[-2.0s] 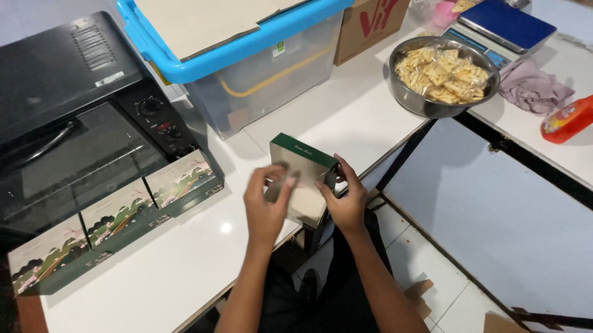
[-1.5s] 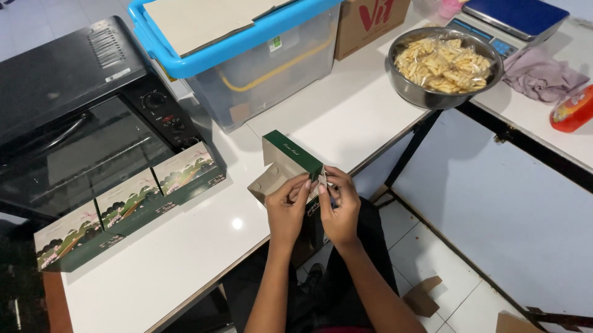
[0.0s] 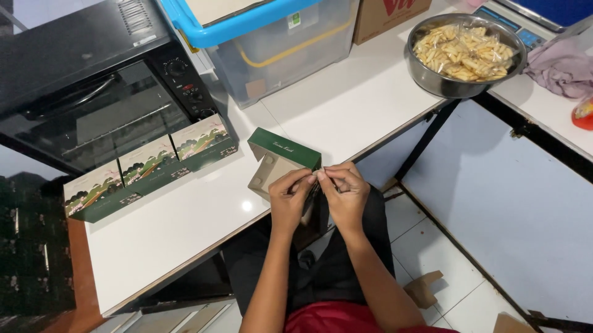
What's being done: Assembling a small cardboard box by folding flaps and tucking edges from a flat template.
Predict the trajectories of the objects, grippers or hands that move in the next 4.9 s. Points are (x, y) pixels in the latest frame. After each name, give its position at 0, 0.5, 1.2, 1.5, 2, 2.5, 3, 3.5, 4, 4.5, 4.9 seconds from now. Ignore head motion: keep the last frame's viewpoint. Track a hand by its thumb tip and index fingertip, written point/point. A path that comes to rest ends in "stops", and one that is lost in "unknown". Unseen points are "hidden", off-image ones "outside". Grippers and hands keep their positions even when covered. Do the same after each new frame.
small green and cream illustrated cardboard box: (284, 166) (275, 172) (269, 170) (273, 171) (277, 172) (279, 172) (284, 167) (287, 181) (287, 186) (289, 183) (285, 181)
left hand: (314, 174)/(315, 170) (309, 180)/(307, 173) (291, 176)/(293, 173) (298, 176)/(301, 172) (298, 176)/(298, 171) (297, 170)/(305, 174) (287, 173)/(289, 165) (246, 176)/(248, 164) (243, 187)/(248, 173) (267, 206)/(260, 171) (263, 181)/(254, 162)
right hand: (318, 173)/(324, 171) (320, 170)/(325, 171) (301, 177)/(303, 174) (301, 179)/(305, 175) (301, 179)/(310, 161) (304, 176)/(316, 163) (310, 170)/(319, 141) (316, 172)/(314, 155) (314, 169)/(302, 154) (304, 198)/(304, 159) (305, 178)/(306, 151)

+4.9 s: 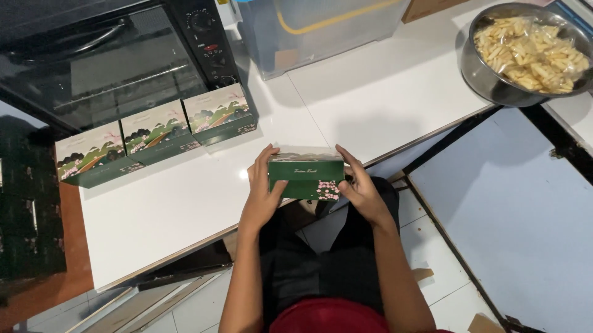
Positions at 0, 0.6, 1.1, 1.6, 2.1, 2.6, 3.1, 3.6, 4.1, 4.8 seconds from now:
small green and cream illustrated cardboard box: (306, 174) (290, 183) (219, 188) (186, 189) (186, 189) (186, 189) (165, 197) (49, 151) (58, 155) (54, 152)
left hand: (288, 176)/(279, 151) (258, 219)/(251, 177) (204, 225)/(196, 197) (196, 226)/(156, 208) (48, 185)/(21, 187) (61, 184)/(47, 179) (156, 235)/(126, 222) (46, 182)/(1, 175) (54, 183)/(10, 174) (50, 179)/(13, 168)
right hand: (335, 180)/(337, 146) (308, 218)/(311, 161) (250, 201)/(242, 170) (232, 129)/(223, 103) (232, 129)/(223, 107) (235, 129)/(224, 106) (198, 233)/(199, 184) (125, 172)/(80, 133) (132, 176)/(92, 138) (133, 177)/(89, 135)

